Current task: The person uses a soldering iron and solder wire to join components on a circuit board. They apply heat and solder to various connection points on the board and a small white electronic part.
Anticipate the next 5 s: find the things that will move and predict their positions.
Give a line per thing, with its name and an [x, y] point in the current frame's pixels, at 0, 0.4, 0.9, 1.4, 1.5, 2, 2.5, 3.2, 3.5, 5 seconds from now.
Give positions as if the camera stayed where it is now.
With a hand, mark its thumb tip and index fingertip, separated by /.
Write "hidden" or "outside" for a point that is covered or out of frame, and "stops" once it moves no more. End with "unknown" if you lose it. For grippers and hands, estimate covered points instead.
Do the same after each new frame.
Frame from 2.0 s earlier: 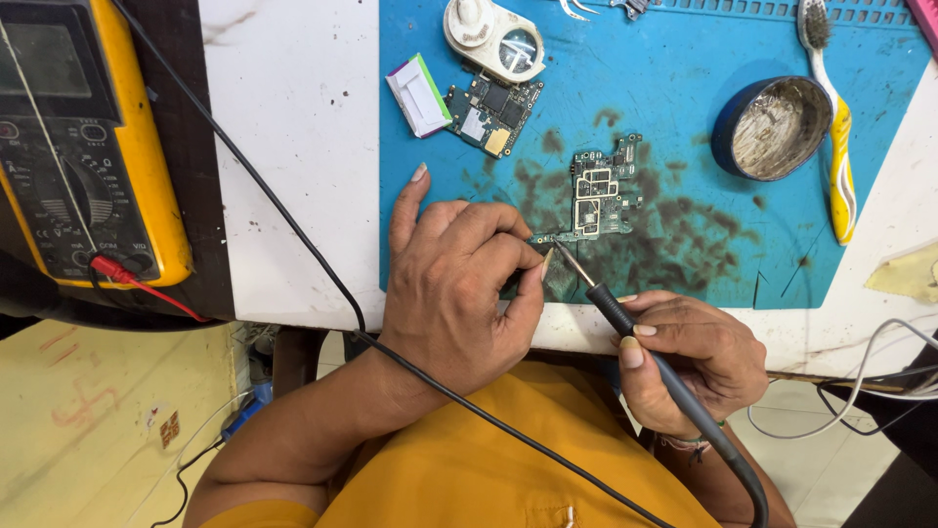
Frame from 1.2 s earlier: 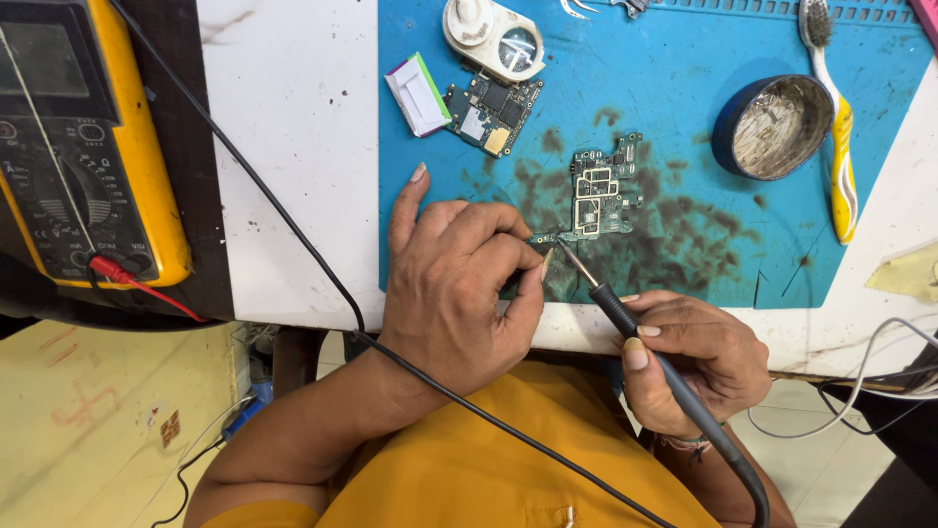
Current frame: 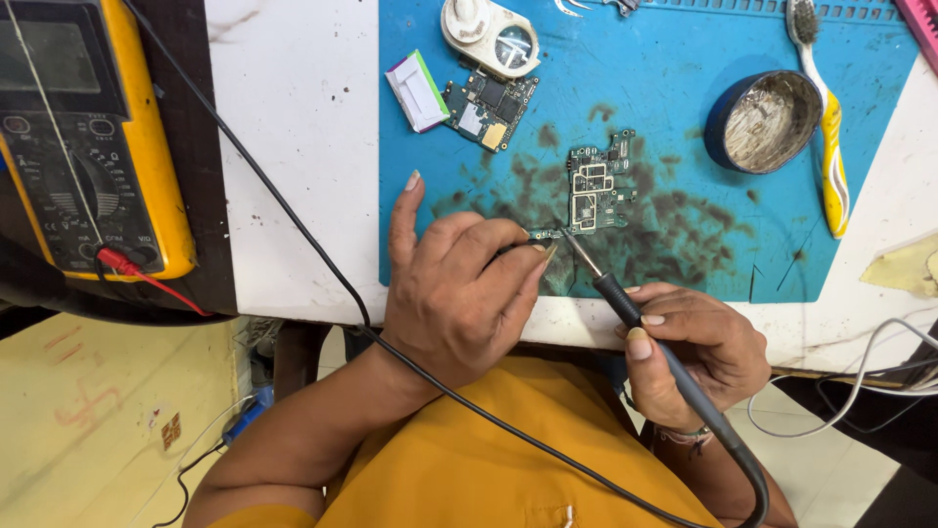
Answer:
grey-handled soldering iron: [658, 345] [665, 334] [668, 338] [673, 340] [672, 341] [670, 339] [669, 338] [669, 337] hidden [683, 348]
left hand: [538, 268]/[535, 253] [541, 271]/[548, 251] [541, 272]/[544, 250] [542, 273]/[545, 252] [542, 272]/[545, 252] [542, 275]/[545, 252] [543, 273]/[545, 253] [543, 276]/[546, 253] [542, 275]/[546, 253] [525, 258]/[520, 242]

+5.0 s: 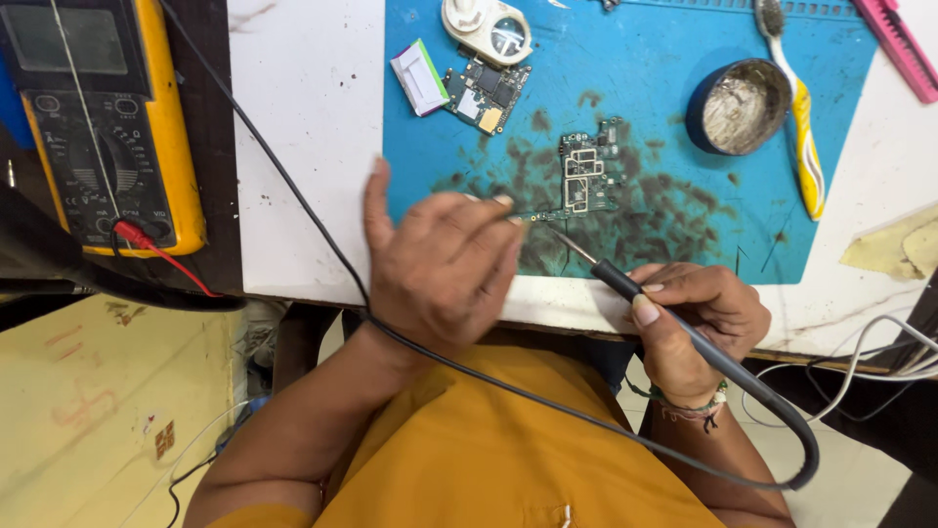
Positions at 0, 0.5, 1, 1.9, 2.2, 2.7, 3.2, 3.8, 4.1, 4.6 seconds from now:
grey-handled soldering iron: [673, 321] [656, 328] [646, 328] [605, 348] [605, 351] [597, 355] [665, 340] [673, 308] [667, 301] [675, 307]
white magnifying loupe: [487, 25] [487, 25] [487, 25] [487, 25] [487, 25] [487, 25] [487, 25] [487, 25] [488, 18] [567, 264]
black spool of red wire: hidden hidden hidden [413, 168] [407, 164] [346, 106] stops
left hand: [517, 237]/[512, 221] [490, 231]/[479, 211] [464, 217]/[453, 183] [439, 204]/[411, 130] [426, 196]/[409, 127] [388, 135]/[332, 66] [500, 243]/[498, 198] [476, 86]/outside [480, 49]/outside [549, 276]/[551, 225]
right hand: [647, 294]/[656, 299] [634, 296]/[644, 297] [623, 302]/[636, 299] [590, 327]/[571, 333] [590, 334]/[574, 339] [571, 327]/[572, 329] [628, 325]/[639, 302] [638, 289]/[647, 266] [629, 285]/[639, 262] [621, 303]/[648, 271]

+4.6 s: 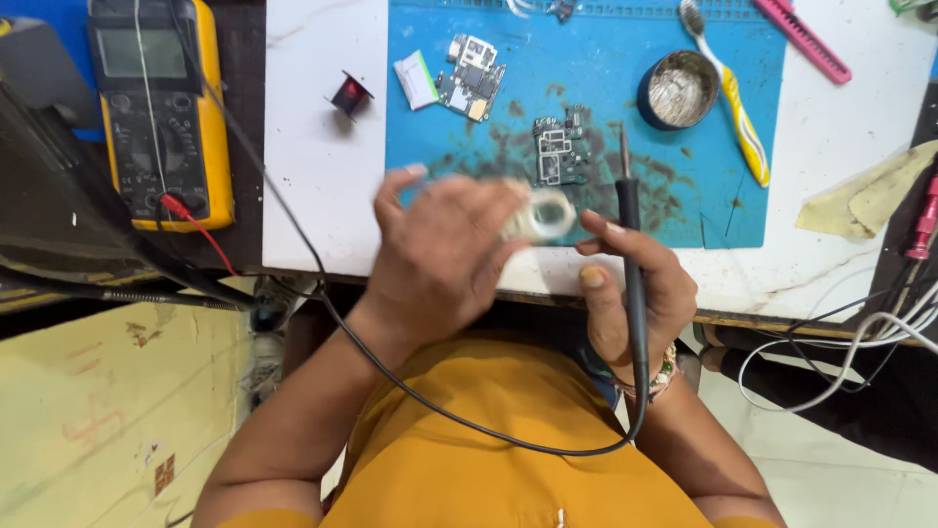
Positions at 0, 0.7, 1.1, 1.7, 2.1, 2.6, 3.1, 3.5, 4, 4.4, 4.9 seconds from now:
grey-handled soldering iron: [633, 261] [625, 254] [626, 292] [616, 300] [606, 301] [601, 296] stops
white magnifying loupe: [533, 217] [511, 201] [510, 190] stops
left hand: [521, 234]/[520, 185] [517, 235]/[509, 182] [516, 230]/[505, 179] stops
right hand: [587, 260]/[609, 230] [613, 260]/[632, 216] [609, 266]/[624, 243] [583, 260]/[600, 252] [572, 266]/[591, 257] [568, 262]/[585, 253] [565, 256]/[577, 248] stops

